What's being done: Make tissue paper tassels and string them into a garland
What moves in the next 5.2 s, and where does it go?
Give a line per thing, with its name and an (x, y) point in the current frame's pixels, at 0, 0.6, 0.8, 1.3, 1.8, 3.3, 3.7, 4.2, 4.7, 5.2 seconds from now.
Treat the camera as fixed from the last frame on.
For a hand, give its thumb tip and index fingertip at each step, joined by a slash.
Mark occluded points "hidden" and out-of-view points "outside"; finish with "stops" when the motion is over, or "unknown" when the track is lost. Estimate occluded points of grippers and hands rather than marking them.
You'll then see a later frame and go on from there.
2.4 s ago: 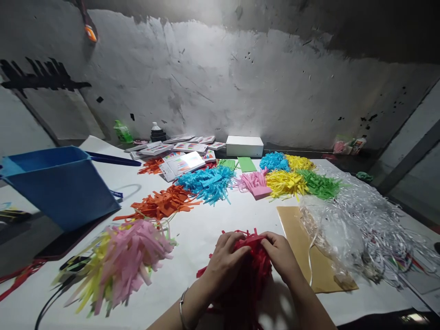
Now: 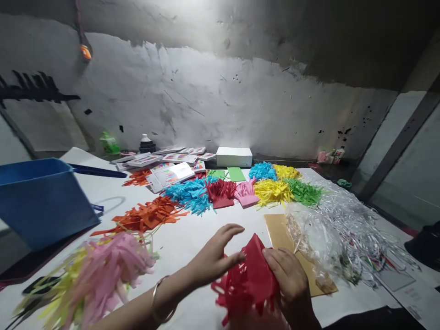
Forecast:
red fringed tissue sheet: (251, 278) (259, 271) (273, 249) (225, 285) (232, 288) (229, 282) (228, 292) (229, 285) (226, 283) (228, 287)
left hand: (247, 260)/(248, 236) (260, 295)/(264, 302) (249, 281)/(249, 284) (207, 303)/(217, 282) (219, 312)/(225, 309) (221, 272)/(224, 261) (222, 292)/(222, 296) (216, 277)/(213, 284) (220, 284)/(222, 285) (214, 284)/(216, 287)
right hand: (271, 271)/(261, 253) (289, 252)/(274, 239) (308, 258)/(296, 240) (240, 303)/(230, 287) (243, 315)/(237, 305) (238, 283)/(233, 288) (241, 291)/(231, 294) (243, 274)/(239, 277) (229, 287)/(225, 288) (243, 284)/(240, 293)

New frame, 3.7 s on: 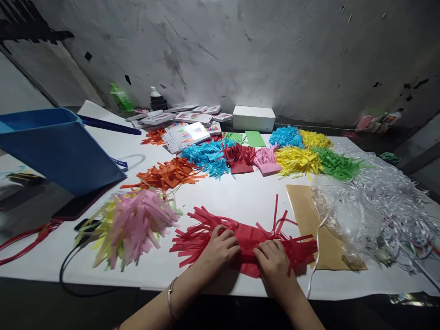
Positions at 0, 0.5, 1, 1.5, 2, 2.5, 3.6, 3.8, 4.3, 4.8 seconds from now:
red fringed tissue sheet: (248, 251) (248, 245) (245, 244) (248, 247) (249, 246) (244, 242) (247, 240) (250, 241) (338, 207) outside
left hand: (242, 250)/(241, 253) (235, 237)/(233, 241) (240, 243)/(241, 244) (234, 241)/(235, 244) (238, 240)/(239, 242) (243, 244)/(241, 245) (246, 242)/(241, 249) (248, 250)/(246, 254) (244, 260)/(249, 236) (271, 279)/(269, 287)
right hand: (261, 253)/(251, 253) (263, 239)/(259, 240) (249, 248)/(245, 248) (263, 247)/(259, 253) (262, 248)/(254, 246) (249, 248)/(244, 252) (252, 249)/(248, 250) (254, 240)/(249, 247) (364, 228)/(355, 224) outside

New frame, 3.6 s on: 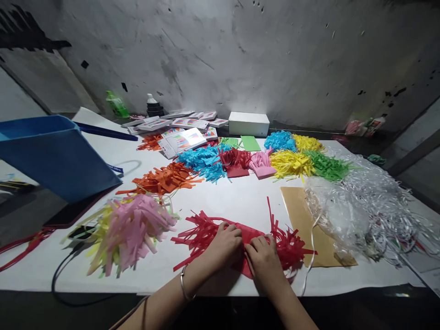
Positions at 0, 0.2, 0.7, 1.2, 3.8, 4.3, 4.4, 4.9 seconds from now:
red fringed tissue sheet: (244, 242) (247, 242) (328, 206) outside hidden hidden hidden outside
left hand: (243, 244)/(238, 251) (245, 252)/(243, 256) (241, 262)/(246, 238) (266, 276)/(265, 285) (339, 224)/(336, 218) (371, 229)/(360, 224) (380, 263)/(363, 245) outside/(315, 319)
right hand: (249, 250)/(245, 251) (251, 242)/(246, 248) (351, 225)/(344, 222) outside unknown

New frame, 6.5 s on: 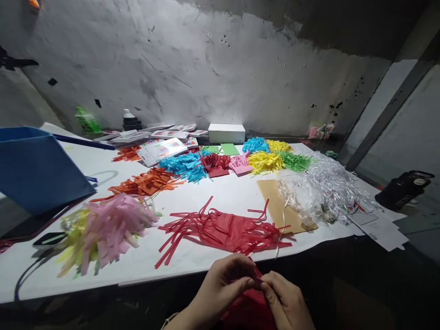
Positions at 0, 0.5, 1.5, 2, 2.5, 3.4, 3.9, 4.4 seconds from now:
red fringed tissue sheet: (252, 303) (251, 304) (224, 285) (116, 229) (125, 216) stops
red fringed tissue sheet: (225, 231) (225, 231) (225, 231) (225, 239) (225, 247) (229, 248) (226, 243) (218, 245)
left hand: (256, 284)/(257, 273) (247, 276)/(254, 275) (209, 264)/(210, 268) (156, 200)/(164, 189) unknown

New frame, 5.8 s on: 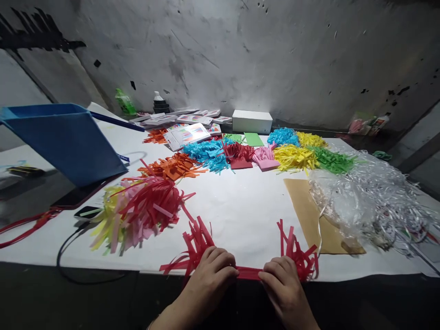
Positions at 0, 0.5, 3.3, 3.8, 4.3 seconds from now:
red fringed tissue sheet: (248, 273) (246, 271) hidden hidden (297, 293)
left hand: (235, 271)/(238, 276) (236, 268)/(239, 274) (353, 211)/(348, 206) (356, 203)/(350, 205) (312, 265)/(303, 263)

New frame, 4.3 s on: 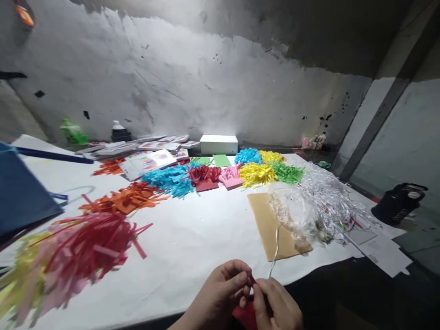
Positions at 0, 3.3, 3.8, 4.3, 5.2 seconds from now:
red fringed tissue sheet: (247, 310) (93, 241) stops
stack of blue fringed tissue paper: (170, 180) (168, 179) (172, 179) (172, 186) (207, 237)
left hand: (250, 273)/(249, 275) (182, 179)/(178, 176) (168, 162)/(166, 159) (178, 170)/(175, 177) (201, 225)/(204, 231)

